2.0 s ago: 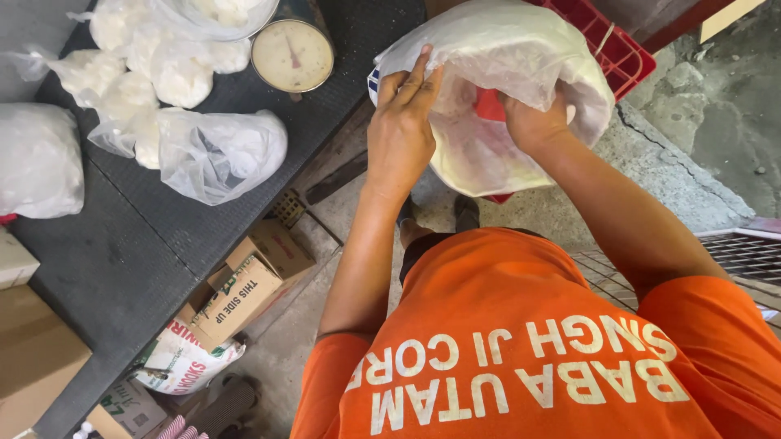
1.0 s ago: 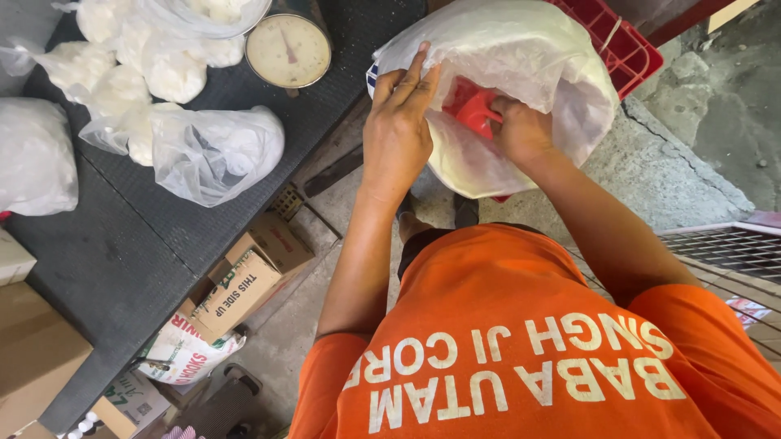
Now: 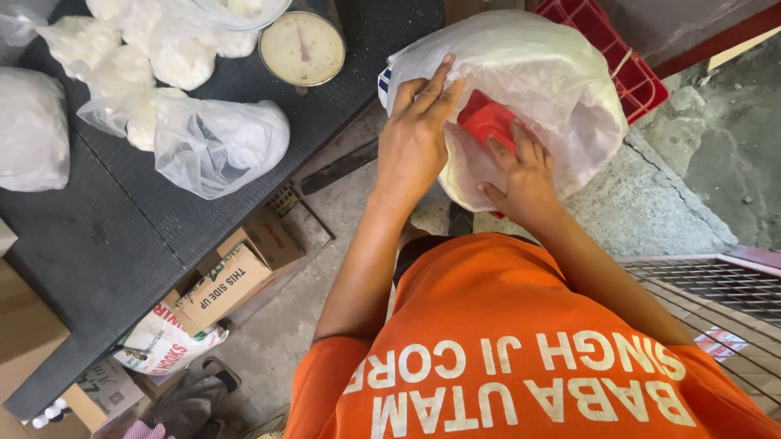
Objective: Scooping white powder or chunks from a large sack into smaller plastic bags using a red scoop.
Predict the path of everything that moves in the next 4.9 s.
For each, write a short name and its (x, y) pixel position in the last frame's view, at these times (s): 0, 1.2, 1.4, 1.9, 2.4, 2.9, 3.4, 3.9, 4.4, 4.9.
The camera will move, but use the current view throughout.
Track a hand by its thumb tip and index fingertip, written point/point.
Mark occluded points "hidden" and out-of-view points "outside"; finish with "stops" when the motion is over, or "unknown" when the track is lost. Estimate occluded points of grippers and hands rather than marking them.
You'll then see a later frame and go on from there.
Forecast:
red plastic scoop: (487, 121) (481, 120) (486, 122) (483, 118) (518, 171) (516, 141) (430, 53) (370, 15) (308, 8) (297, 21)
large white woven sack: (506, 105) (514, 108) (521, 110) (537, 115) (523, 121) (501, 162) stops
left hand: (434, 118)/(459, 77) (435, 115)/(461, 76) (436, 117)/(463, 76) (437, 114)/(466, 68) (426, 126)/(456, 78) (363, 117)/(357, 70) (320, 138)/(308, 93) (347, 142)/(333, 96) (362, 135)/(343, 93) (359, 136)/(339, 92)
right hand: (483, 190)/(491, 138) (496, 129)/(501, 109) (500, 135)/(504, 111) (501, 129)/(501, 109) (556, 184)/(563, 168) (586, 163)/(594, 145) (497, 61)/(500, 39) (431, 12)/outside (350, 1)/outside (333, 5)/outside

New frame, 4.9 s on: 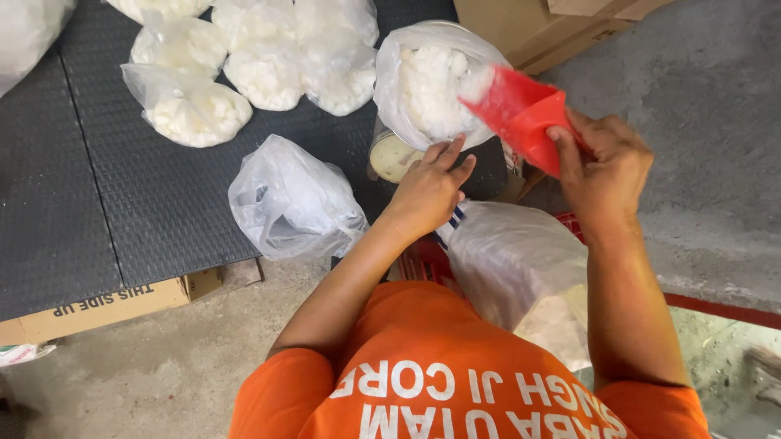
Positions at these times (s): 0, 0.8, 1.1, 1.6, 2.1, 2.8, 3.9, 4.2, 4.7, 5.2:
red plastic scoop: (522, 115) (524, 115) (533, 106) (524, 111) (527, 111) (503, 115) (689, 273) (708, 302) (675, 360) (565, 322)
large white woven sack: (525, 276) (525, 276) (525, 276) (525, 276) (525, 276) (525, 276) (525, 276) (525, 276) (574, 287) (583, 294)
left hand: (457, 198)/(470, 161) (458, 202)/(472, 164) (458, 203)/(470, 166) (456, 202)/(470, 165) (454, 203)/(467, 166) (455, 199)/(469, 162) (538, 286)/(578, 257) (586, 316)/(637, 285) (564, 294)/(596, 289) (551, 291)/(599, 268)
right hand: (560, 130)/(573, 114) (559, 126)/(571, 103) (572, 120)/(585, 100) (563, 123)/(576, 102) (567, 123)/(579, 110) (535, 128)/(545, 110) (715, 325)/(696, 318) (729, 360)/(721, 347) (719, 406)/(722, 396) (575, 345)/(588, 329)

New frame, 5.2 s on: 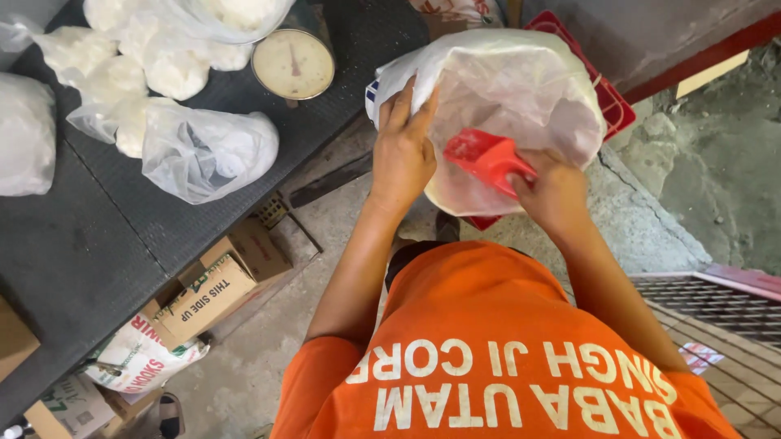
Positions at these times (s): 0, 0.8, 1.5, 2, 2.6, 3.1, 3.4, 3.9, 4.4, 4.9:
red plastic scoop: (488, 160) (497, 117) (488, 132) (479, 136) (471, 134) (478, 139) (475, 148) (468, 145) (472, 149) (479, 150)
large white woven sack: (498, 117) (491, 120) (493, 126) (498, 129) (495, 130) (489, 132) (485, 129) (483, 131) (484, 134) (488, 119)
left hand: (417, 139)/(437, 83) (412, 139)/(426, 77) (427, 153)/(431, 91) (429, 154)/(432, 92) (434, 161)/(437, 95) (430, 168)/(437, 101) (433, 167)/(437, 104) (433, 170)/(441, 108) (437, 169)/(448, 106) (414, 140)/(425, 74)
right hand: (512, 177)/(520, 152) (509, 112)/(520, 92) (506, 139)/(505, 119) (497, 149)/(498, 137) (486, 148)/(488, 130) (492, 153)/(497, 131) (486, 163)/(493, 147) (481, 158)/(492, 150) (483, 164)/(492, 154) (504, 168)/(511, 143)

